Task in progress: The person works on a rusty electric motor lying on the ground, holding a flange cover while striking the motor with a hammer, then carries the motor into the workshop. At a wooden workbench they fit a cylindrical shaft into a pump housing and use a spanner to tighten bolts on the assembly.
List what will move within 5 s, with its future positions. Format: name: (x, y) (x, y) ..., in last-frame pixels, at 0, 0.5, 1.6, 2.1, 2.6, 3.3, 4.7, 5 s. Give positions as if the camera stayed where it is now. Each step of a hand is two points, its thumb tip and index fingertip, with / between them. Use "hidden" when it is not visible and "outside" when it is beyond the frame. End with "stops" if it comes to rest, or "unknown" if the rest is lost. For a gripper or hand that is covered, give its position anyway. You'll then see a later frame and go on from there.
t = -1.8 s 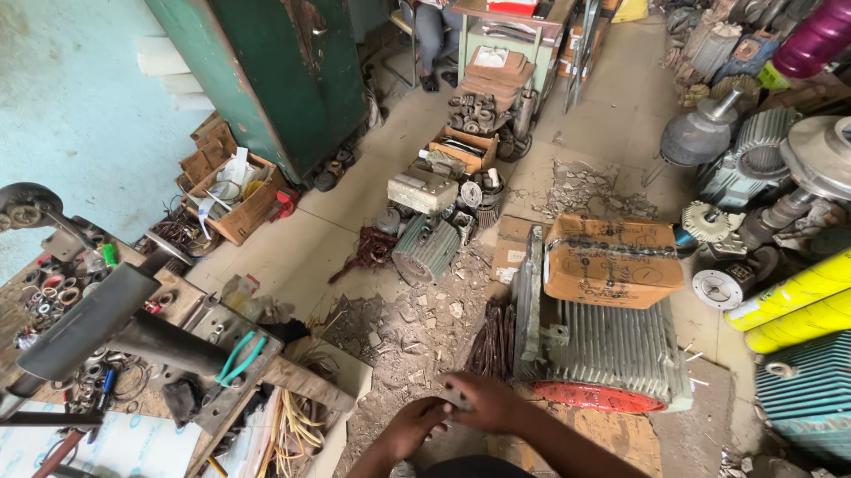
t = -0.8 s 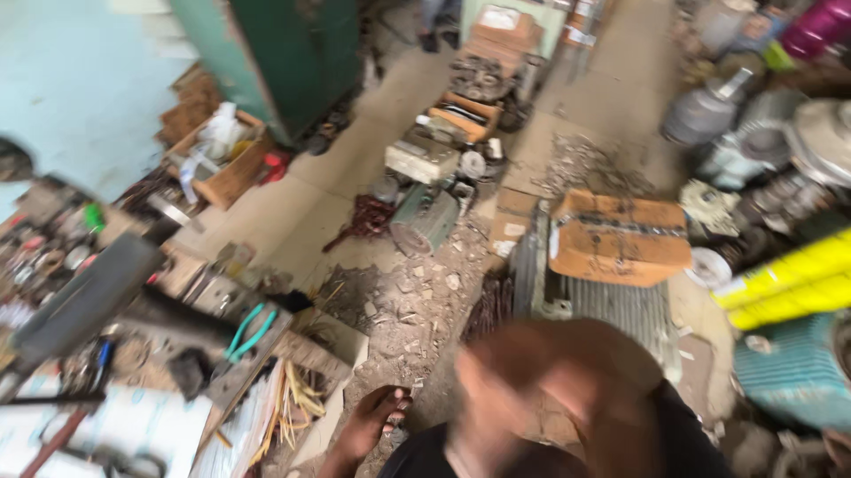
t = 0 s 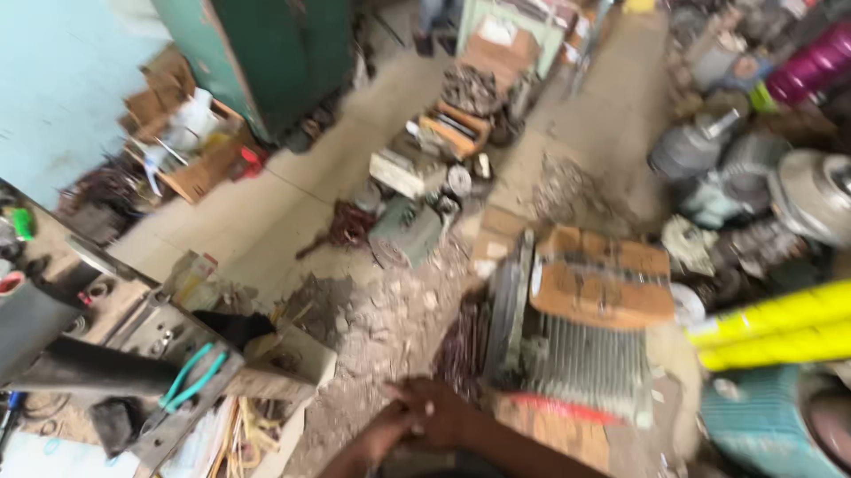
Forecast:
left hand: (420, 400)/(425, 396) outside outside outside unknown
right hand: (404, 452)/(384, 387) outside outside outside outside outside unknown

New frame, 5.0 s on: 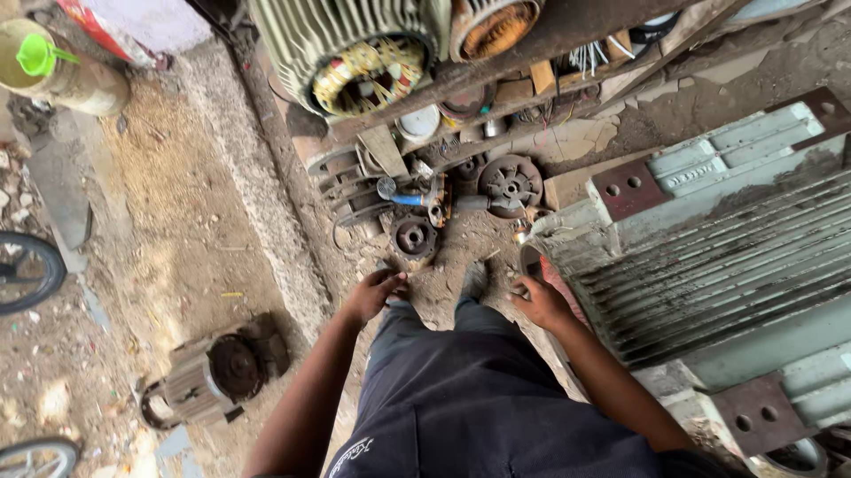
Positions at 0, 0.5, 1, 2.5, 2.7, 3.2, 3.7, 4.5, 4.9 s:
rusty pump housing with shaft and blue pipe: (437, 202) (437, 202) (444, 194) (445, 201) (446, 205) (432, 243) (420, 322) outside outside
left hand: (405, 270)/(406, 273) (375, 231)/(374, 243) (419, 191)/(396, 171) (417, 192)/(396, 184) (421, 197)/(398, 190) (399, 258)/(397, 264) unknown
right hand: (499, 291)/(509, 280) (432, 252)/(447, 247) (425, 186)/(454, 173) (443, 177)/(456, 178) (449, 185)/(466, 179) (439, 262)/(460, 242) (442, 347)/(465, 326) outside outside

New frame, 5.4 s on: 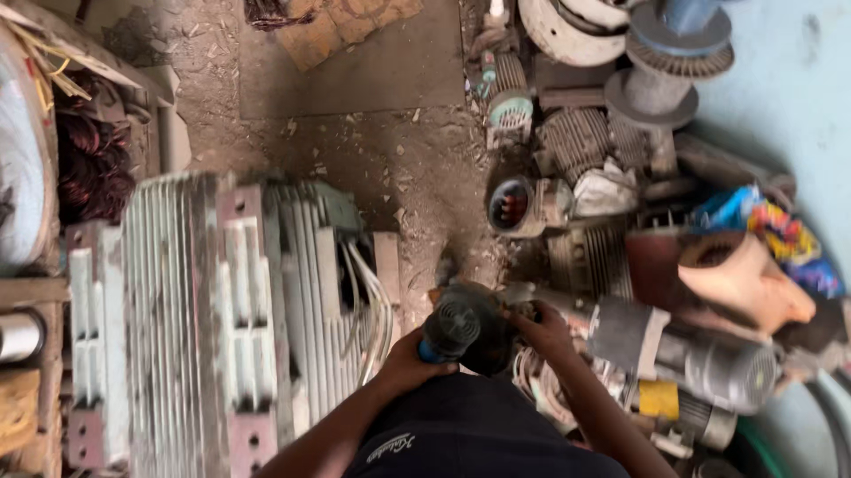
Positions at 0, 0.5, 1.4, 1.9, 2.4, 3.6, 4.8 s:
rusty pump housing with shaft and blue pipe: (481, 328) (421, 172) (123, 13) outside outside outside outside
left hand: (452, 366)/(441, 335) (396, 204)/(378, 201) (89, 14)/(71, 22) outside outside outside outside
right hand: (508, 314)/(519, 305) (440, 157)/(463, 142) outside outside outside outside outside

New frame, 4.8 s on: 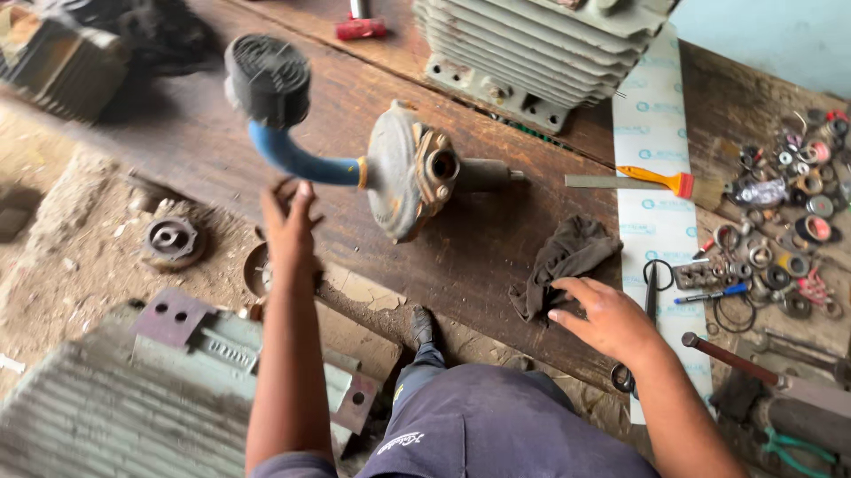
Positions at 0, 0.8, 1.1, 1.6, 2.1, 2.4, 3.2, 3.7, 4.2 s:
left hand: (309, 189)/(295, 180) outside/(377, 462) outside outside outside outside outside outside outside
right hand: (550, 316)/(553, 285) (403, 438)/(389, 388) outside outside outside outside outside/(73, 468) outside outside

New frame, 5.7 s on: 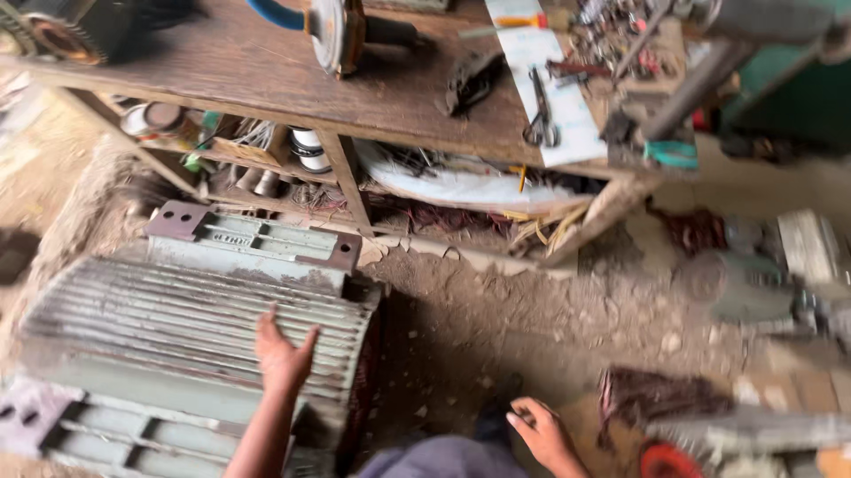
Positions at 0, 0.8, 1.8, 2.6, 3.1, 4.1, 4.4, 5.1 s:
rusty pump housing with shaft and blue pipe: (338, 31) (338, 31) (335, 23) (319, 47) (341, 52) (336, 47) (335, 39) (334, 39)
dark grey rag: (471, 82) (471, 82) (479, 73) (461, 53) stops
left hand: (318, 329)/(268, 305) (375, 187)/(337, 164) (365, 10)/outside (319, 7)/outside (321, 14)/(297, 8) (291, 17)/(294, 29) (294, 19)/(296, 26) (299, 155)/(282, 140)
right hand: (512, 416)/(517, 406) (675, 16)/outside (469, 130)/(463, 124) (386, 87)/(382, 61) (404, 102)/(412, 77) (399, 60)/(404, 30) (407, 49)/(404, 6) (452, 101)/(451, 70)

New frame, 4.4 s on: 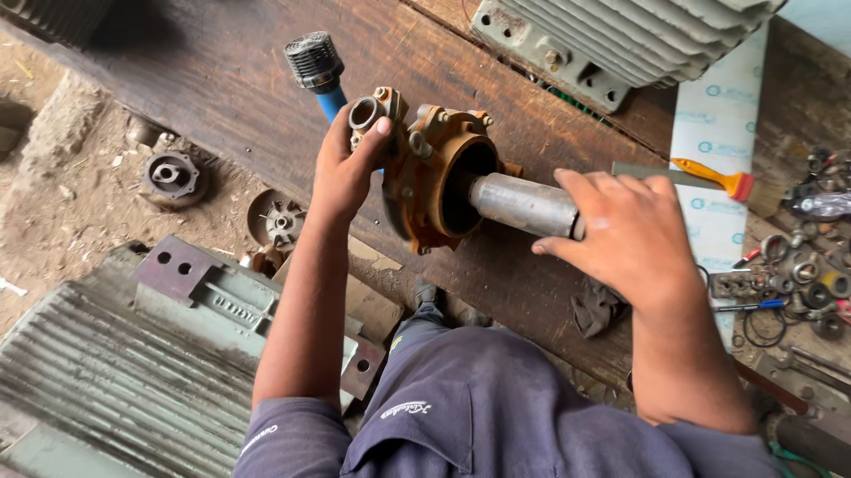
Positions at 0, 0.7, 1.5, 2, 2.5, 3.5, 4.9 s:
left hand: (383, 122)/(382, 111) (338, 270)/(321, 241) (427, 310)/(447, 298) (434, 288)/(450, 278) (414, 226)/(407, 203) (445, 246)/(416, 222) outside
right hand: (539, 250)/(563, 173) (566, 323)/(587, 290) (513, 372)/(486, 320) (513, 309)/(512, 286) (514, 320)/(508, 316) (584, 303)/(600, 281) (836, 468)/outside

